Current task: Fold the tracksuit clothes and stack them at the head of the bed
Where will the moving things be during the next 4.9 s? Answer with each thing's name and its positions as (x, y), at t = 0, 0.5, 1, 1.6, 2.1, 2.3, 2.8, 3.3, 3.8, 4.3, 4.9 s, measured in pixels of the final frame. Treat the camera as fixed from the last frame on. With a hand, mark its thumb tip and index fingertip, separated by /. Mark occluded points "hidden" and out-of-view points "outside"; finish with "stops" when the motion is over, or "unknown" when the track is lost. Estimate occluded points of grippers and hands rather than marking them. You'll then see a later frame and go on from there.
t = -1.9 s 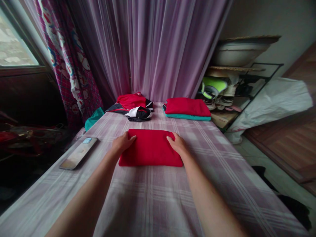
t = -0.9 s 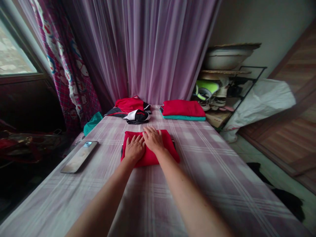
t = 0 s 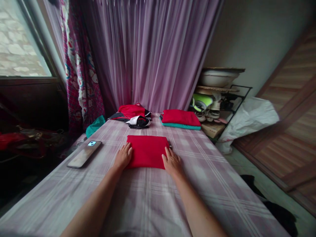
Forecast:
left hand: (130, 149)/(131, 144) (128, 151)/(127, 150) (127, 152)/(126, 151) (143, 155)/(140, 146) (139, 156)/(138, 148) stops
right hand: (164, 155)/(165, 147) (170, 153)/(170, 149) (170, 155)/(170, 152) (158, 158)/(158, 149) stops

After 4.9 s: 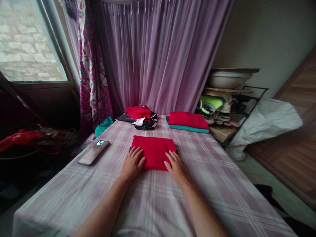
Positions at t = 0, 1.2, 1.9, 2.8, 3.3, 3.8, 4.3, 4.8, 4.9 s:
folded red tracksuit garment: (154, 153) (154, 153) (153, 153) (186, 110) (187, 116) stops
red, navy and white track jacket: (138, 116) (138, 116) (138, 116) (138, 116) (138, 116) (138, 116) (140, 116) (143, 130) (143, 131)
left hand: (144, 158)/(143, 150) (144, 141)/(144, 139) (138, 150)/(134, 149) (172, 112)/(167, 109) (157, 136)/(158, 136) (143, 128)/(143, 127) (140, 124)/(138, 124) (155, 154)/(156, 152) (157, 157)/(157, 155)
right hand: (166, 161)/(164, 153) (158, 146)/(159, 141) (172, 159)/(174, 157) (199, 110)/(204, 106) (180, 138)/(180, 136) (178, 144)/(176, 143) (179, 143)/(176, 142) (178, 142)/(176, 139) (175, 145)/(174, 141)

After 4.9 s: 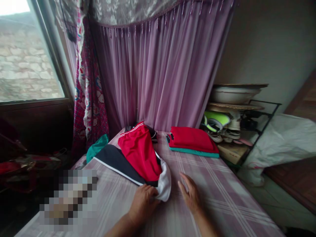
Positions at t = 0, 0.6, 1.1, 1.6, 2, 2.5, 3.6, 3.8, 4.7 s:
red, navy and white track jacket: (140, 158) (140, 162) (146, 163) (146, 162) (151, 166) (154, 166) (156, 159) (151, 170) (152, 165)
left hand: (157, 200)/(157, 197) (157, 201)/(157, 183) (125, 177)/(128, 162) (130, 167)/(134, 162) (127, 166)/(126, 166) (130, 129)/(130, 128) (120, 145)/(123, 144) (122, 151)/(126, 146) (129, 171)/(130, 169)
right hand: (181, 181)/(178, 173) (187, 194)/(182, 194) (206, 209)/(196, 192) (196, 198)/(191, 193) (208, 185)/(206, 182) (210, 153)/(210, 152) (216, 159)/(210, 158) (208, 169)/(203, 166) (193, 198)/(192, 192)

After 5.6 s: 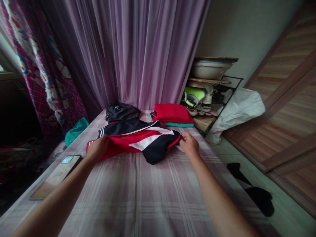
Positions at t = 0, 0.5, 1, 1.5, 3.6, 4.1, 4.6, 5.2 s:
red, navy and white track jacket: (137, 140) (134, 139) (132, 138) (129, 137) (138, 147) (139, 145) (140, 155) (139, 153)
left hand: (108, 139)/(108, 139) (108, 142)/(108, 142) (110, 144)/(109, 144) (110, 144)/(110, 146) (103, 141)/(98, 138) (100, 159)/(93, 160) (90, 169)/(84, 163) (91, 164)/(88, 163)
right hand: (179, 138)/(180, 138) (165, 135)/(167, 138) unknown

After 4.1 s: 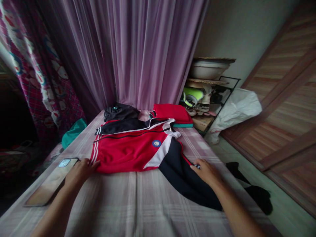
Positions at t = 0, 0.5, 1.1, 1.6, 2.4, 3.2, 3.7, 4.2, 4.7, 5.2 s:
red, navy and white track jacket: (138, 146) (140, 157) (138, 155) (141, 157) (139, 159) (146, 157) (143, 157) (140, 155) (143, 156) (142, 151)
left hand: (99, 162)/(91, 163) (87, 172)/(82, 167) (89, 167)/(86, 167) unknown
right hand: (191, 166)/(192, 164) (208, 181)/(212, 185) (189, 152)/(187, 150) (180, 141)/(184, 140) (175, 135)/(177, 135) (185, 138)/(188, 139) (128, 141)/(124, 134) (142, 106)/(143, 103) (106, 131)/(111, 128) (116, 115)/(115, 115)

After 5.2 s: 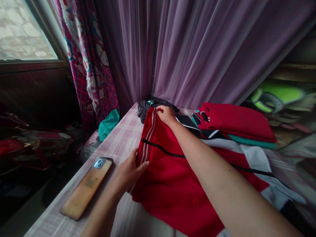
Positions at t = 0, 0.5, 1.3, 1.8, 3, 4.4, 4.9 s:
red, navy and white track jacket: (193, 172) (194, 173) (188, 172) (193, 179) (193, 181) (205, 200) (191, 161)
right hand: (157, 111)/(154, 110) (148, 129)/(147, 121) (248, 199)/(241, 182) outside outside outside (305, 168)/(286, 166)

